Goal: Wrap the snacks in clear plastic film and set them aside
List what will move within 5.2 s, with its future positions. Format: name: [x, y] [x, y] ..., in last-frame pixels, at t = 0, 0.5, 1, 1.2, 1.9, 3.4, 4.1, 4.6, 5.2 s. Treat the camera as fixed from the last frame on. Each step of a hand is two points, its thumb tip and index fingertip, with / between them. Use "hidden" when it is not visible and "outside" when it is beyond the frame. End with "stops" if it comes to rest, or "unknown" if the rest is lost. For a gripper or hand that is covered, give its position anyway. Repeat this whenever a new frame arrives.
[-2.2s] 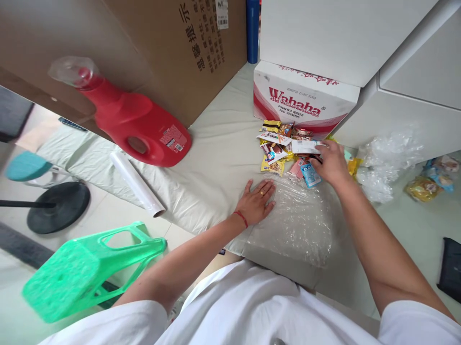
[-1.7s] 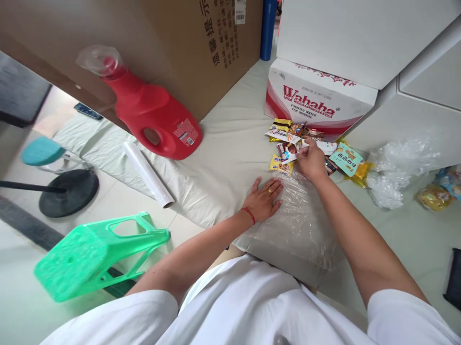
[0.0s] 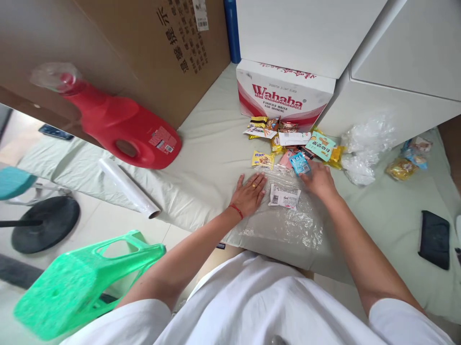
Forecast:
clear plastic film sheet: [285, 211] [285, 211] [285, 211] [285, 211] [285, 211] [281, 204] [283, 193] [288, 193] [285, 198]
blue snack packet: [300, 164] [307, 165] [282, 197] [280, 196] [279, 198] [306, 159] stops
left hand: [263, 191]/[269, 177] [265, 191]/[268, 178] [265, 192]/[269, 178] [265, 192]/[269, 178] [261, 188]/[264, 176] [235, 228]/[241, 229] [234, 163]/[234, 157] [283, 203]/[288, 198] [275, 204]/[278, 209]
right hand: [300, 173]/[306, 162] [302, 173]/[310, 160] [283, 208]/[282, 190] [282, 209]/[279, 186] [280, 210]/[278, 186] [308, 243]/[303, 244] [317, 191]/[315, 187] [286, 174]/[287, 168] [285, 206]/[272, 197]

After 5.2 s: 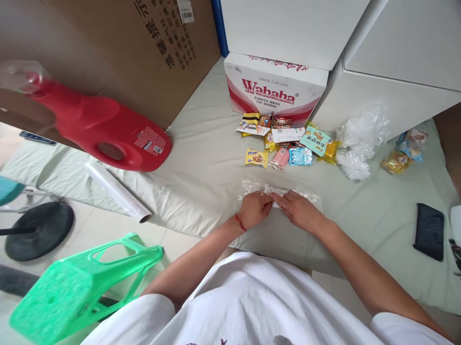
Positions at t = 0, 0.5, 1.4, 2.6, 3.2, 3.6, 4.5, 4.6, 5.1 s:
clear plastic film sheet: [279, 196] [281, 197] [286, 198] [399, 201] [415, 166] [426, 170] stops
white and brown snack packet: [276, 197] [274, 197] [282, 198] [399, 200] [415, 165] [426, 169] stops
clear plastic film sheet: [354, 163] [354, 163] [354, 163] [354, 163] [354, 163] [354, 163] [359, 165] [360, 165] [281, 207]
film-wrapped yellow snack bundle: [395, 162] [395, 162] [395, 162] [395, 162] [395, 162] [410, 153] [404, 160] stops
left hand: [270, 203]/[274, 208] [252, 181]/[243, 180] [277, 197]/[267, 184] [210, 207]/[212, 206] [209, 210]/[213, 211] [211, 211]/[214, 210] [209, 212]/[214, 212] [208, 212]/[212, 212] [280, 209]/[273, 207]
right hand: [280, 205]/[267, 196] [278, 215]/[266, 205] [300, 198]/[306, 189] [390, 202]/[396, 205] [424, 160]/[440, 154] [384, 163]/[382, 161] unknown

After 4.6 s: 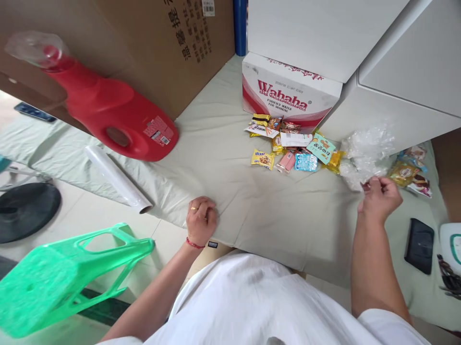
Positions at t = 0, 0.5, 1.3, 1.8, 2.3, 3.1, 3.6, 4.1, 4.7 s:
clear plastic film sheet: [362, 176] [285, 209] [286, 229] [286, 213] [286, 215] [286, 218] [278, 213] [290, 219] [293, 213]
left hand: [210, 209]/[214, 209] [284, 212]/[277, 209] [281, 212]/[274, 209] [289, 213]/[284, 216] [270, 200]/[265, 207] [279, 200]/[273, 209] [266, 193]/[263, 203] [280, 217]/[269, 220] [260, 207]/[255, 204]
right hand: [369, 178]/[369, 179] [289, 214]/[289, 214] [295, 219]/[292, 221] [292, 217]/[288, 215] [307, 209]/[304, 212] [310, 203]/[307, 203] [298, 208]/[298, 210] [330, 205]/[312, 204] [321, 210]/[324, 205]

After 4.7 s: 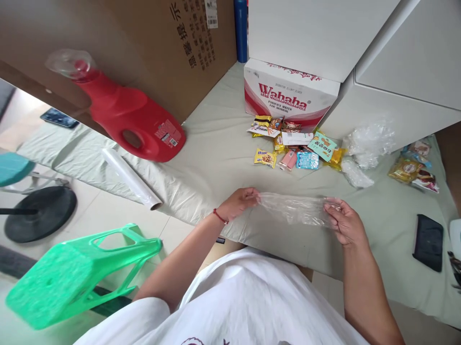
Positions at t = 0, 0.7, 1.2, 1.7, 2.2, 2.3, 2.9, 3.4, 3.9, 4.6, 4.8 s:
clear plastic film sheet: [295, 209] [300, 205] [306, 211] [285, 208] [284, 211] [282, 210] [271, 220] [284, 222] [282, 212] stops
left hand: [264, 202]/[259, 200] [265, 197]/[256, 199] [275, 214]/[270, 214] [272, 205]/[269, 212] [253, 193]/[248, 196] [251, 193]/[247, 197] [254, 213]/[253, 207] [276, 214]/[275, 218] [256, 189]/[255, 198] [258, 184]/[255, 198] [257, 183]/[254, 196]

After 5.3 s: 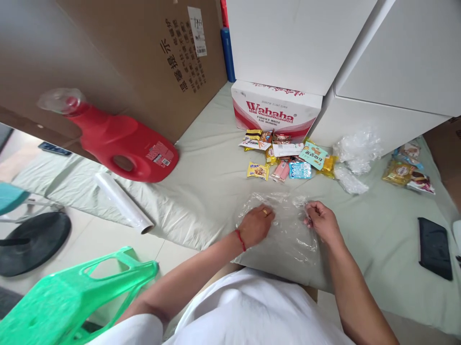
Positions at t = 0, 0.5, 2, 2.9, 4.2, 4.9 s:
clear plastic film sheet: [282, 226] [276, 217] [272, 220] stops
golden yellow snack packet: [271, 157] [271, 157] [271, 157] [282, 150] [270, 203] [259, 205]
left hand: [268, 221]/[272, 221] [267, 208]/[272, 199] [257, 194]/[258, 182] stops
right hand: [305, 205]/[307, 209] [293, 210]/[288, 202] [299, 169]/[295, 170] [288, 152]/[288, 148] [275, 210]/[272, 199] [306, 170]/[307, 166]

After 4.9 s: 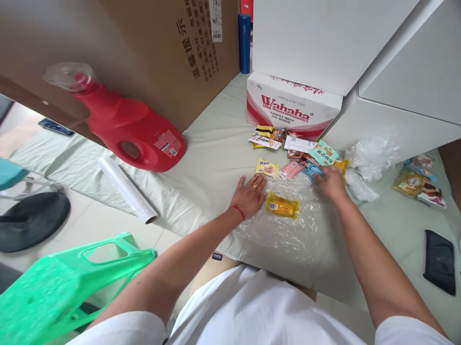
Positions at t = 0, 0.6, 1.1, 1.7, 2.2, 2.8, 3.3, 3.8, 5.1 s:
blue snack packet: [313, 172] [283, 205] [278, 205] [283, 206] [283, 206] [283, 206] [283, 206] [282, 199] [281, 200]
clear plastic film sheet: [282, 220] [282, 220] [282, 220] [282, 220] [278, 213] [284, 205] [279, 201] stops
golden yellow snack packet: [282, 206] [282, 206] [282, 206] [282, 206] [282, 206] [282, 206] [282, 206] [285, 214] [283, 215]
left hand: [266, 193]/[268, 179] [266, 193]/[268, 180] [266, 193]/[269, 180] [254, 190]/[259, 178] [236, 234]/[242, 234] [249, 195]/[251, 196] [239, 183]/[246, 180] [272, 227]/[283, 220] [271, 229]/[278, 218]
right hand: [316, 172]/[318, 169] [286, 201]/[284, 194] [278, 214]/[275, 198] [298, 227]/[297, 218] [305, 259]/[300, 258] [320, 218]/[319, 221] [306, 198]/[300, 198] [289, 198]/[289, 196] [280, 205]/[283, 193]

